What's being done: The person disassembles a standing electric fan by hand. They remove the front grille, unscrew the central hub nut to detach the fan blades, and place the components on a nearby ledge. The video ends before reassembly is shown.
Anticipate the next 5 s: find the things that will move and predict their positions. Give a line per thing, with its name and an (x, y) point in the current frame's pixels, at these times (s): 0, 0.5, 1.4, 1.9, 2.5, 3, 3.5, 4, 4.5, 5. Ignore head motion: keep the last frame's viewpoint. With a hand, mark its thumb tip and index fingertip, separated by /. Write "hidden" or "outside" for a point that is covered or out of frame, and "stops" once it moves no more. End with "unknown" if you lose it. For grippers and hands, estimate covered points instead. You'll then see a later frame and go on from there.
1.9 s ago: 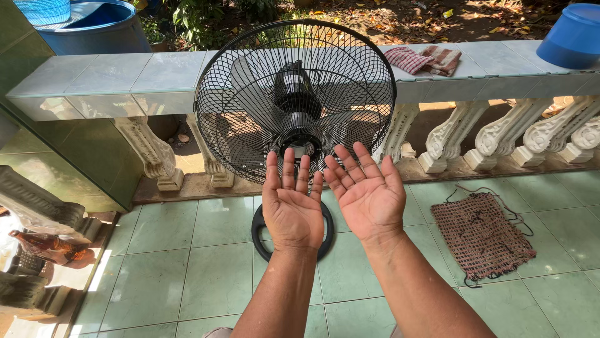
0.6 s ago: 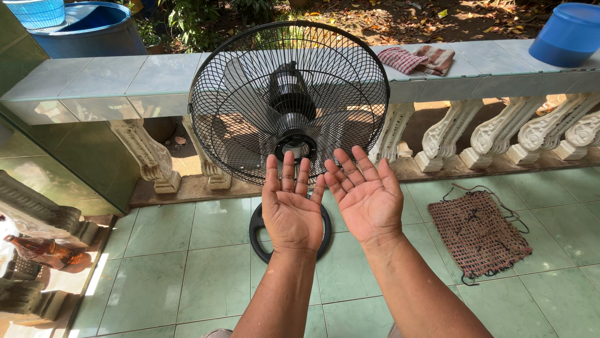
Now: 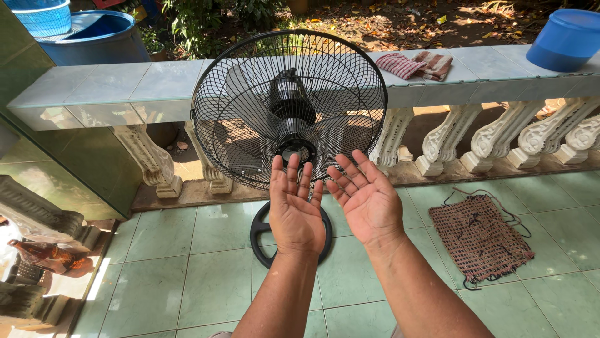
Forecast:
black standing electric fan: (292, 123) (292, 123) (277, 123) (274, 129) stops
left hand: (277, 176)/(278, 155) (371, 144)/(360, 114) (375, 135)/(382, 111) (371, 142)/(385, 113) (373, 142)/(386, 111) (376, 140)/(389, 113) (377, 140)/(385, 114) stops
right hand: (371, 162)/(354, 152) (414, 135)/(404, 121) (403, 106)/(398, 97) (391, 94)/(385, 93) (388, 96)/(383, 94) (389, 89)/(387, 93) (379, 89)/(385, 103) (385, 97)/(383, 109) (389, 93)/(385, 101) (387, 110)/(384, 85)

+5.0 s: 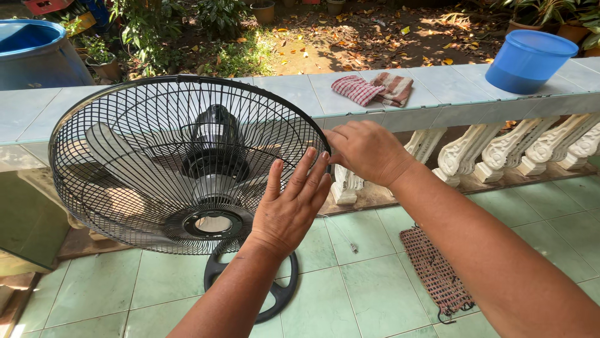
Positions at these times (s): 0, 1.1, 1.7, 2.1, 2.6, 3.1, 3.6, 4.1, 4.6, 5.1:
black standing electric fan: (204, 178) (203, 178) (209, 177) (207, 175) (206, 177) (216, 180) (206, 189) (206, 192) (197, 185) (217, 178)
left hand: (314, 201)/(326, 173) (307, 212)/(324, 183) (316, 203)/(331, 172) (312, 209)/(334, 172) (310, 207)/(332, 171) (308, 202)/(328, 174) (180, 121)/(169, 82) (150, 111)/(148, 88) (81, 162)/(90, 150) (104, 194)/(119, 183)
right hand: (330, 162)/(325, 133) (332, 157)/(330, 151) (334, 142)/(344, 173) (337, 152)/(342, 174) (338, 156)/(339, 171) (338, 138)/(336, 127) (253, 91)/(245, 81) (228, 87)/(226, 81) (117, 147)/(99, 128) (103, 154)/(110, 136)

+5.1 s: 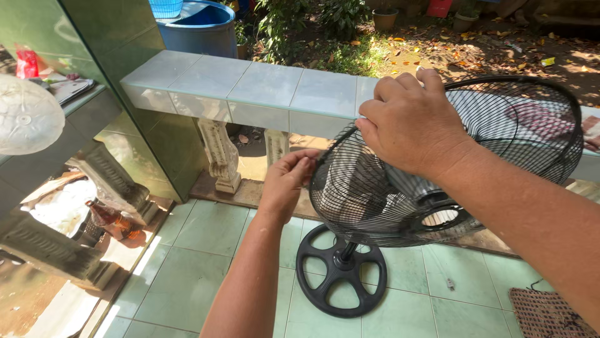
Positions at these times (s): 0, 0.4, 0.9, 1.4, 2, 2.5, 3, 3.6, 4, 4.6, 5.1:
black standing electric fan: (433, 174) (435, 171) (437, 170) (439, 166) (439, 163) (430, 165) (416, 169) (411, 171) (428, 163) stops
left hand: (308, 159)/(318, 153) (327, 159)/(329, 170) (333, 162)/(336, 166) (333, 158)/(340, 162) (321, 142)/(319, 147) (319, 189)/(311, 175) (336, 185)/(299, 174) (300, 196)/(286, 190) (321, 239)/(326, 236) (337, 227)/(343, 228) (341, 227)/(344, 228)
right hand: (360, 127)/(368, 114) (349, 155)/(363, 145) (346, 157)/(358, 148) (347, 152)/(357, 142) (353, 139)/(354, 136) (346, 144)/(354, 139) (449, 117)/(460, 92) (560, 125)/(581, 101) (399, 241)/(393, 227) (381, 252)/(357, 229) (378, 252)/(353, 235)

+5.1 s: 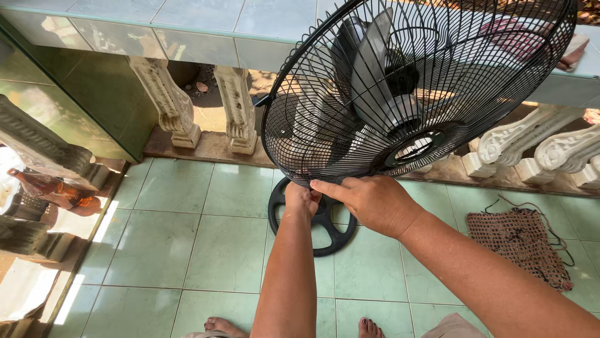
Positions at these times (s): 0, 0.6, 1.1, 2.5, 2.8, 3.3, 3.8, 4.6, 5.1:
left hand: (306, 172)/(310, 172) (306, 166)/(310, 170) (312, 173)/(314, 181) (300, 168)/(312, 171) (315, 182)/(317, 174) (315, 180)/(316, 175) (307, 178)/(315, 181) (325, 171)/(336, 180) (327, 170)/(337, 180)
right hand: (343, 196)/(314, 182) (334, 213)/(327, 202) (339, 199)/(315, 187) (343, 195)/(327, 181) (347, 197)/(327, 184) (360, 190)/(335, 184) (373, 196)/(346, 187) (369, 200)/(344, 189) (375, 199)/(351, 189)

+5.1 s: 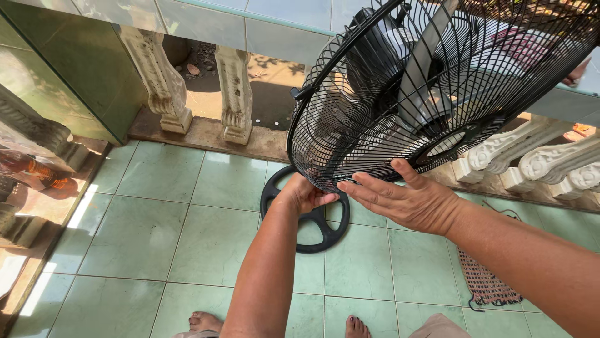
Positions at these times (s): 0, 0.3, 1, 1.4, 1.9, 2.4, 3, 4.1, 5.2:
black standing electric fan: (420, 86) (422, 93) (424, 108) (412, 113) (412, 111) (406, 109) (409, 105) (434, 120) (435, 95)
left hand: (326, 168)/(335, 178) (319, 164)/(327, 176) (329, 181)/(332, 177) (354, 208)/(347, 178) (377, 213)/(331, 159) (378, 206)/(331, 162) (373, 205)/(331, 164) (337, 188)/(346, 190) (346, 186)/(347, 192)
right hand: (379, 201)/(356, 190) (370, 214)/(355, 198) (341, 196)/(335, 195) (346, 191)/(334, 183) (346, 192)/(331, 184) (356, 194)/(331, 183) (368, 199)/(347, 177) (344, 231)/(327, 210) (340, 167)/(354, 134)

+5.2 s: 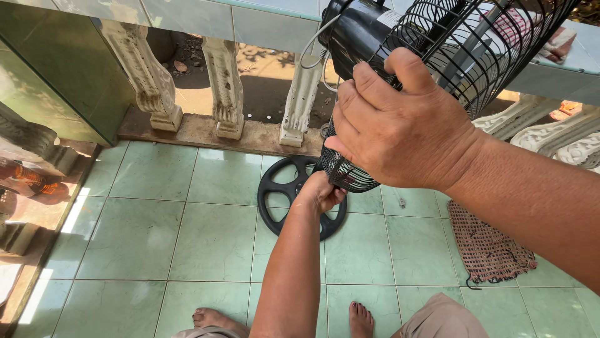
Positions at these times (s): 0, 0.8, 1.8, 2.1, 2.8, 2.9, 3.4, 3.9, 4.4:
black standing electric fan: (427, 70) (426, 72) (384, 68) (365, 71) (336, 67) (341, 66) (322, 73) (324, 79) (323, 78)
left hand: (342, 171)/(343, 176) (317, 174)/(324, 174) (268, 143)/(305, 109) (239, 142)/(282, 123) (404, 177)/(394, 160) (421, 175)/(410, 149) (432, 171)/(429, 138) (436, 181)/(447, 154) (413, 168)/(424, 141)
right hand: (335, 140)/(347, 105) (328, 128)/(337, 107) (500, 118)/(535, 86) (469, 145)/(465, 138) (423, 134)/(410, 132) (419, 134)/(408, 133) (403, 129)/(397, 124) (404, 124)/(396, 125) (404, 126)/(393, 130)

